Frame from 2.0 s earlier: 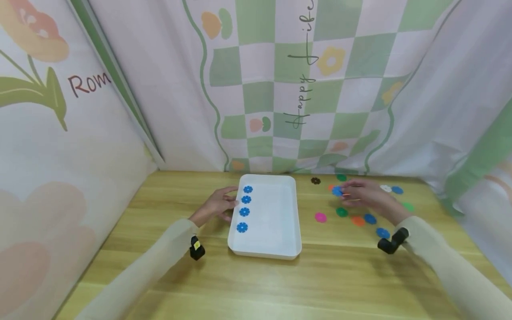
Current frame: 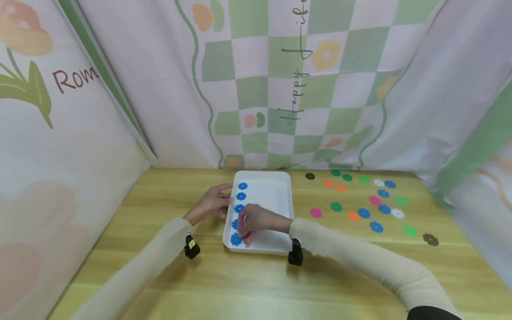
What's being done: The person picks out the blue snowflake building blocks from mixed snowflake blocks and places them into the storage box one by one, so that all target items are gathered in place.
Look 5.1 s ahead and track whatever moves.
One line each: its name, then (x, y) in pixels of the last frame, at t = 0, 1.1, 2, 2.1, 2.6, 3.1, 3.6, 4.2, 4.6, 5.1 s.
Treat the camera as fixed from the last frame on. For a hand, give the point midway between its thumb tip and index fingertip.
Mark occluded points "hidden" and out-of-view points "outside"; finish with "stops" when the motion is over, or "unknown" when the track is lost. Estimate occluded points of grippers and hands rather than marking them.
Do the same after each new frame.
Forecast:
right hand: (250, 232) (268, 209) (317, 179) (325, 178) (366, 176) (391, 181) (395, 191) stops

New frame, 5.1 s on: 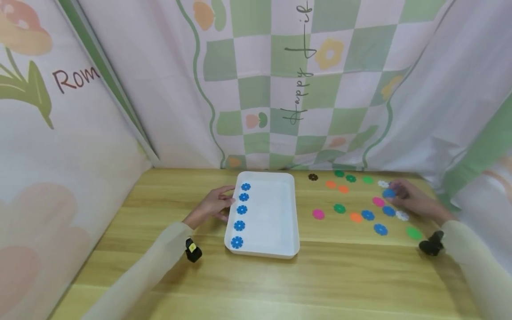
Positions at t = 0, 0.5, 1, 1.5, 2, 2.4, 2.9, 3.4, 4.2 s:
blue snowflake block: (389, 194) (381, 184) (351, 187) (312, 184) (277, 187) (261, 188) stops
right hand: (400, 194) (391, 181) (361, 183) (324, 181) (291, 184) (275, 186) (272, 187) (272, 184) (300, 166)

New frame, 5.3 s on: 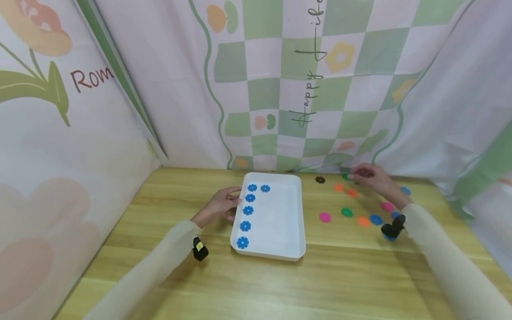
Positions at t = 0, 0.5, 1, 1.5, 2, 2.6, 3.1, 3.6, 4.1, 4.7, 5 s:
blue snowflake block: (405, 191) (405, 191) (405, 191) (405, 191) (405, 191) (407, 190) (408, 190) (407, 181) (355, 173) (283, 180) (268, 190)
right hand: (361, 174) (388, 176) (409, 176) (419, 182) (416, 189) (419, 190) (423, 190) (421, 182) (368, 175) (298, 181) (282, 188)

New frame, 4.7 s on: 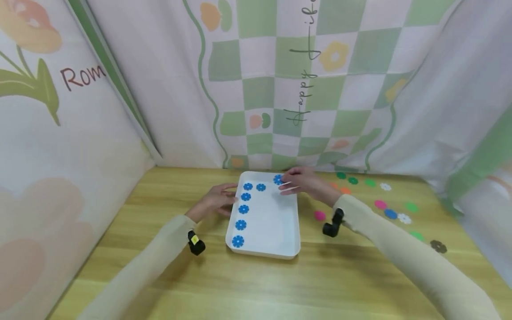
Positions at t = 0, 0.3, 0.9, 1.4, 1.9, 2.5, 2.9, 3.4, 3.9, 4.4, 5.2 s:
blue snowflake block: (278, 180) (263, 189) (263, 197) stops
right hand: (294, 180) (278, 187) (276, 194) (276, 195) (284, 184) (322, 177) (349, 181) (379, 195) (378, 212) (380, 215) (380, 217)

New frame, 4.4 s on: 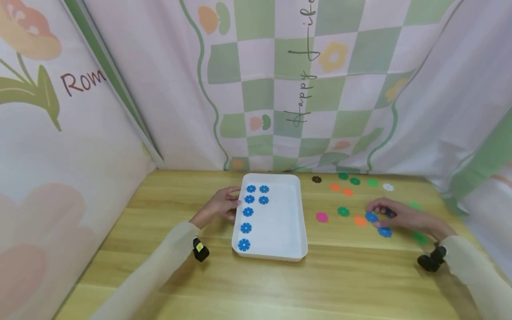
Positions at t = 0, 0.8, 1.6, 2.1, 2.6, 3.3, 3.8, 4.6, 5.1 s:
blue snowflake block: (371, 217) (373, 217) (347, 195) (291, 198) (265, 207) stops
right hand: (382, 215) (382, 218) (359, 191) (304, 197) (278, 202) (277, 206) (292, 195) (343, 199) (369, 205)

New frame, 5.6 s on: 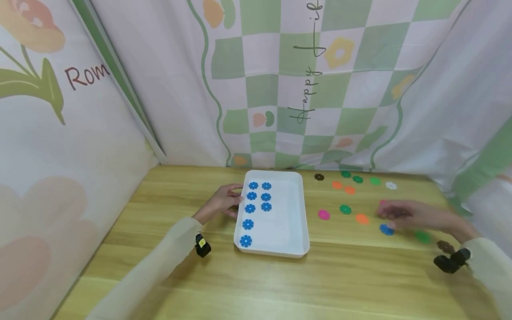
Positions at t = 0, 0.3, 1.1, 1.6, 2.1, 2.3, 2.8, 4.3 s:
blue snowflake block: (387, 229) (387, 229) (384, 226) (383, 226) (386, 222) (381, 216) (336, 210) (264, 221)
right hand: (394, 217) (394, 222) (393, 226) (392, 227) (395, 226) (390, 220) (347, 208) (276, 217)

